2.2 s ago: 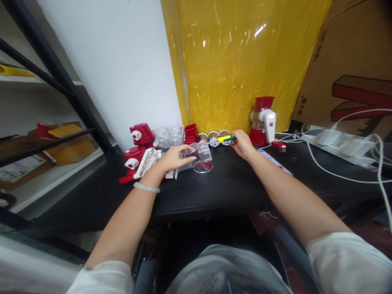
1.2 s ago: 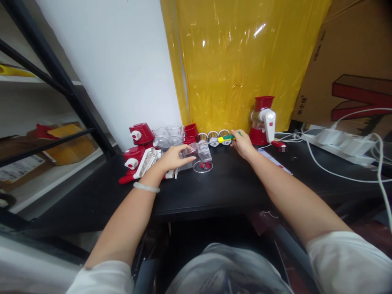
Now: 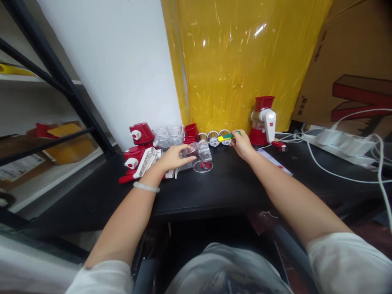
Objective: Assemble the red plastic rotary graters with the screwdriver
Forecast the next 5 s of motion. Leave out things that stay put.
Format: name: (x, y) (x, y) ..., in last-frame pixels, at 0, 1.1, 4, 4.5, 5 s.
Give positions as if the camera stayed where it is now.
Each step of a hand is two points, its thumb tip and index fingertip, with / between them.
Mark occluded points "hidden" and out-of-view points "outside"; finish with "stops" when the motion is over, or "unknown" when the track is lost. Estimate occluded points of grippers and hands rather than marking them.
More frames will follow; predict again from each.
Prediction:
right hand: (230, 129)/(235, 132) (231, 130)/(235, 133) (236, 129)/(236, 132) (237, 124)/(236, 132) (238, 127)/(240, 132)

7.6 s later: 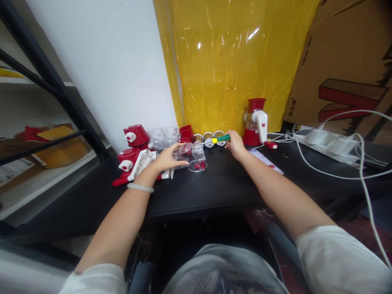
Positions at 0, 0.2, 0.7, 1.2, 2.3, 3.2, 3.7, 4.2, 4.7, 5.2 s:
left hand: (189, 164)/(187, 145) (189, 164)/(187, 145) (189, 164)/(187, 145) (189, 164)/(187, 145) (189, 164)/(187, 145) (189, 165)/(187, 145) (189, 165)/(187, 145) (189, 164)/(187, 145) (189, 165)/(187, 144) (190, 160)/(187, 137)

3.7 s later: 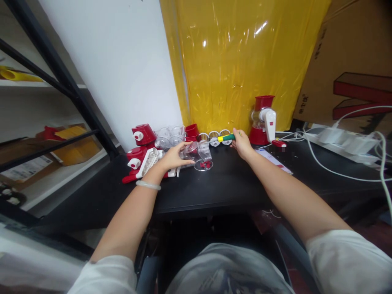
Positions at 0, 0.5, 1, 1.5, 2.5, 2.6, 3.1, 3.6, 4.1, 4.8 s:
clear plastic grater housing: (195, 154) (195, 154) (195, 154) (194, 148) (192, 145) stops
left hand: (194, 163)/(192, 144) (194, 162)/(192, 144) (195, 163)/(192, 142) (195, 158)/(192, 135) (191, 152)/(192, 135) stops
right hand: (230, 128)/(235, 134) (233, 133)/(234, 134) (232, 131)/(235, 133) (234, 124)/(237, 131) (234, 123)/(237, 131) (234, 125)/(237, 131) (234, 125)/(236, 132) (234, 123)/(235, 133) (236, 122)/(237, 132) (233, 127)/(236, 132)

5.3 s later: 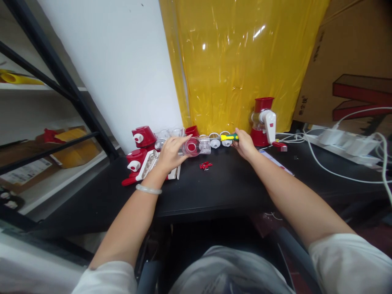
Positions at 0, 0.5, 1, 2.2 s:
clear plastic grater housing: (191, 146) (192, 146) (192, 146) (182, 133)
small clear plastic fitting: (205, 146) (207, 147) (206, 146) (213, 146)
left hand: (189, 153)/(192, 137) (188, 152)/(192, 136) (189, 152)/(192, 135) (182, 140)/(164, 126)
right hand: (233, 126)/(236, 134) (235, 131)/(237, 135) (235, 131)/(238, 135) (239, 133)/(241, 135)

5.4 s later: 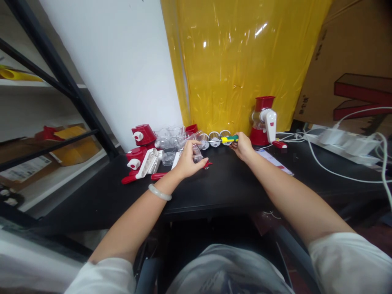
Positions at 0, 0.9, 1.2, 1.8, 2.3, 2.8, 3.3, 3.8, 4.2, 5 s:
green and yellow screwdriver: (228, 140) (227, 141) (227, 140) (227, 142) (228, 151) (228, 149) (227, 148) (226, 148) (227, 148) (221, 152)
small clear plastic fitting: (197, 154) (200, 159) (200, 159) (200, 159) (199, 158) (199, 159) (200, 166) (201, 167) (201, 167) hidden
left hand: (206, 160)/(203, 145) (209, 165)/(210, 150) (209, 166)/(210, 149) (208, 166)/(208, 155) (206, 163)/(204, 157) (206, 164)/(205, 157) (206, 172)/(212, 164) (207, 173)/(211, 166) (206, 173)/(208, 166) (189, 149)/(186, 133)
right hand: (234, 132)/(237, 136) (234, 134)/(235, 135) (235, 134)/(236, 135) (235, 135)/(235, 137) (231, 140)/(232, 144) (233, 138)/(233, 142) (232, 138)/(232, 141) (232, 138)/(232, 142) (234, 137)/(234, 141) (224, 155)/(225, 152)

